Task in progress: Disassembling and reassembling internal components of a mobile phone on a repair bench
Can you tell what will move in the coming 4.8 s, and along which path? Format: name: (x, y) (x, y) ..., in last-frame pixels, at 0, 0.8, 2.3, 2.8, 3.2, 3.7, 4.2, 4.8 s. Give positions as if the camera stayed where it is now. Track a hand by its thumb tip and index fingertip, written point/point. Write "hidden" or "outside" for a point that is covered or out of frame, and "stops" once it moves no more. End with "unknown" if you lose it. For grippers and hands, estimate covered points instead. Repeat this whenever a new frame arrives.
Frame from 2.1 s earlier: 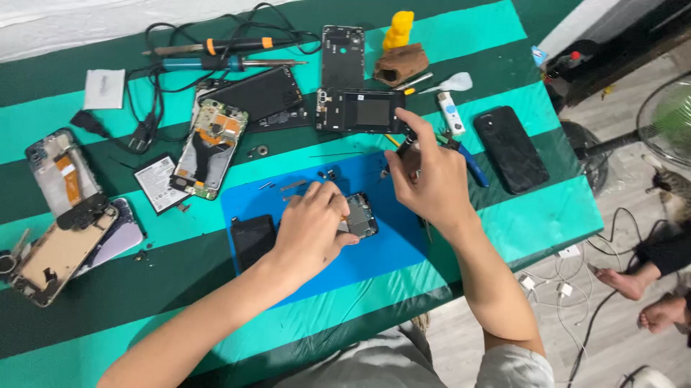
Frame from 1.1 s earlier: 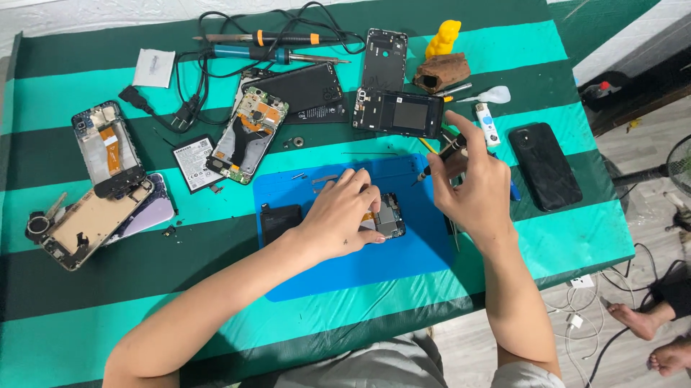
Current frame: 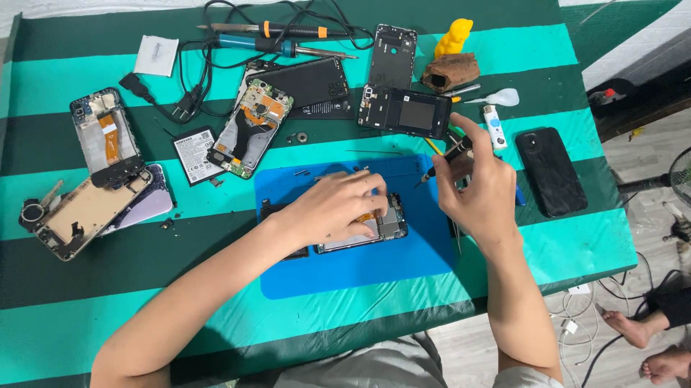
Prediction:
black precision screwdriver: (446, 158) (446, 158) (430, 160) (432, 163) (431, 166) (435, 168) (415, 194) (392, 224)
open phone with orange ribbon cable and grey shield: (360, 223) (360, 223) (359, 225) (356, 224) (356, 224) (356, 224) (350, 226) (342, 227)
left hand: (376, 232)/(379, 210) (371, 212)/(385, 215) (368, 207)/(385, 210) (409, 384)/outside (402, 381)/outside (349, 252)/(322, 260) (352, 242)/(348, 248) (352, 246)/(368, 222)
right hand: (441, 157)/(455, 115) (442, 155)/(453, 115) (426, 167)/(420, 135) (427, 174)/(424, 141) (426, 176)/(423, 144) (431, 170)/(423, 136) (415, 185)/(409, 159) (373, 232)/(355, 228)

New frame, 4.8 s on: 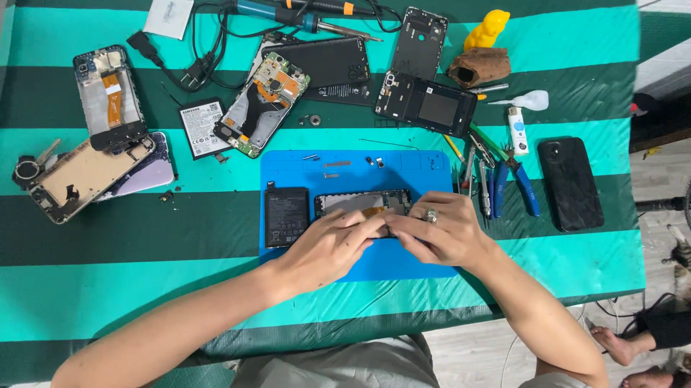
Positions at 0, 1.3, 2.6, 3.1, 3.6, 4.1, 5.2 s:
right hand: (399, 224)/(381, 218) (398, 219)/(386, 212) (396, 219)/(385, 211) (391, 219)/(391, 214) (392, 224)/(382, 221) (392, 232)/(394, 223) (404, 223)/(394, 221)

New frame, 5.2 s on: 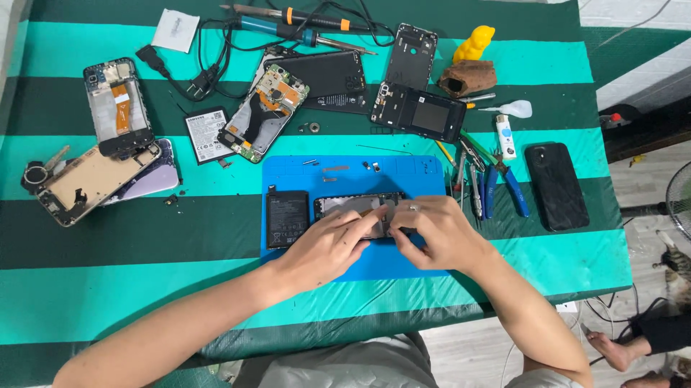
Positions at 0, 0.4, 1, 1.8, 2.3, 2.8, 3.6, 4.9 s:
black precision screwdriver: (406, 213) (406, 215) (408, 214) (409, 221) (408, 221) (433, 199) (465, 172) (444, 176)
left hand: (365, 238)/(384, 208) (366, 238)/(389, 206) (365, 238)/(386, 204) (366, 240)/(377, 192) (364, 238)/(376, 195) (365, 236)/(368, 225) (364, 234)/(369, 225) (336, 156)/(332, 160)
right hand: (397, 226)/(388, 224) (390, 232)/(385, 227) (388, 228)/(383, 218) (388, 230)/(389, 217) (389, 227)/(392, 218) (414, 193)/(421, 188) (453, 164)/(462, 140) (433, 179)/(437, 154)

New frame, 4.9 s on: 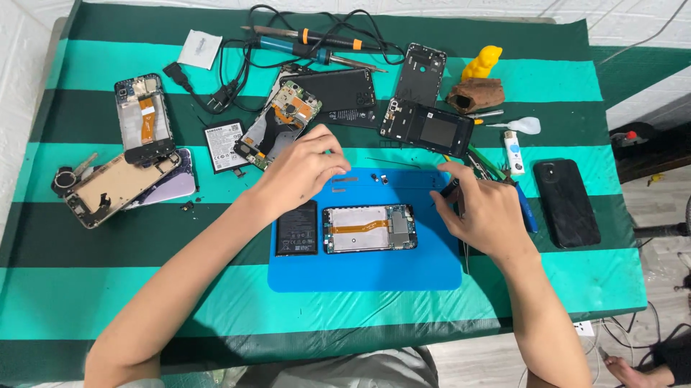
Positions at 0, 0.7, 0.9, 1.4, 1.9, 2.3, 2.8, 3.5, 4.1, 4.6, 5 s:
black precision screwdriver: (450, 189) (447, 193) (448, 193) (448, 188) (451, 185) (445, 204) (432, 222) (429, 225) (430, 233) stops
left hand: (345, 168)/(341, 172) (337, 171)/(341, 170) (337, 168)/(346, 162) (348, 167)/(371, 143) (395, 243)/(407, 196) (389, 244)/(401, 194) (389, 243)/(398, 204) (390, 245)/(394, 212) stops
right hand: (440, 191)/(443, 167) (437, 192)/(437, 170) (439, 192)/(439, 170) (441, 193)/(444, 167) (445, 192)/(446, 162) (427, 210)/(428, 177) (418, 227)/(412, 208) (415, 226)/(408, 209) (409, 230)/(424, 234) (409, 236)/(422, 230) (415, 231)/(423, 231)

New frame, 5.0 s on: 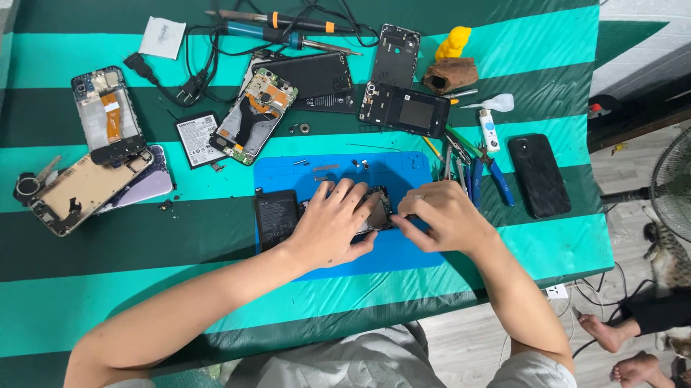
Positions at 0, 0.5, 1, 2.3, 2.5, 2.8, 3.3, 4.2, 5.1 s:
black precision screwdriver: (412, 220) (408, 222) (405, 215) (411, 210) (405, 215) (406, 218) (413, 215) (420, 210) (393, 174)
left hand: (374, 231)/(372, 201) (374, 232)/(372, 200) (375, 232)/(376, 199) (372, 231)/(380, 193) (373, 233)/(379, 198) (373, 233)/(376, 200) (372, 232)/(378, 197) (371, 231)/(377, 196) (314, 182)/(330, 137)
right hand: (394, 215)/(403, 215) (394, 214)/(395, 217) (399, 219)/(390, 207) (399, 215)/(394, 203) (395, 224)/(386, 210) (397, 228)/(386, 210) (401, 212)/(395, 203) (405, 208)/(398, 197) (386, 179)/(385, 173)

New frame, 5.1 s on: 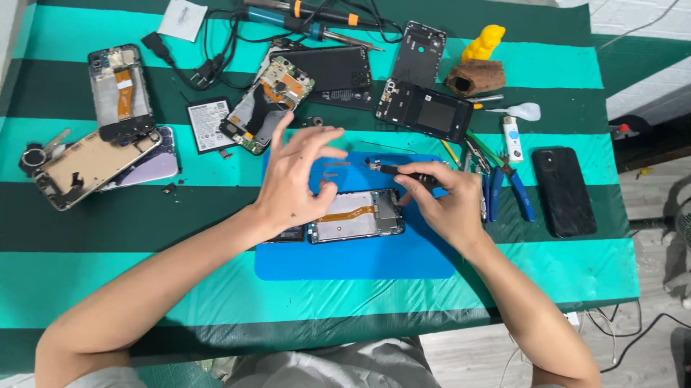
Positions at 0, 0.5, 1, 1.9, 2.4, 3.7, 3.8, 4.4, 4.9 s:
black precision screwdriver: (406, 175) (392, 176) (402, 168) (423, 165) (421, 166) (426, 188) (425, 188) (420, 200) (423, 203)
left hand: (324, 177)/(344, 132) (319, 167)/(353, 127) (327, 170)/(356, 128) (333, 172)/(353, 128) (337, 174)/(355, 131) (340, 175)/(357, 141) stops
right hand: (398, 179)/(398, 173) (386, 177)/(375, 169) (395, 170)/(394, 153) (423, 161)/(429, 133) (418, 168)/(428, 138) (406, 185)/(413, 165) (406, 186)/(412, 167) (402, 196)/(412, 178) (405, 198)/(398, 187)

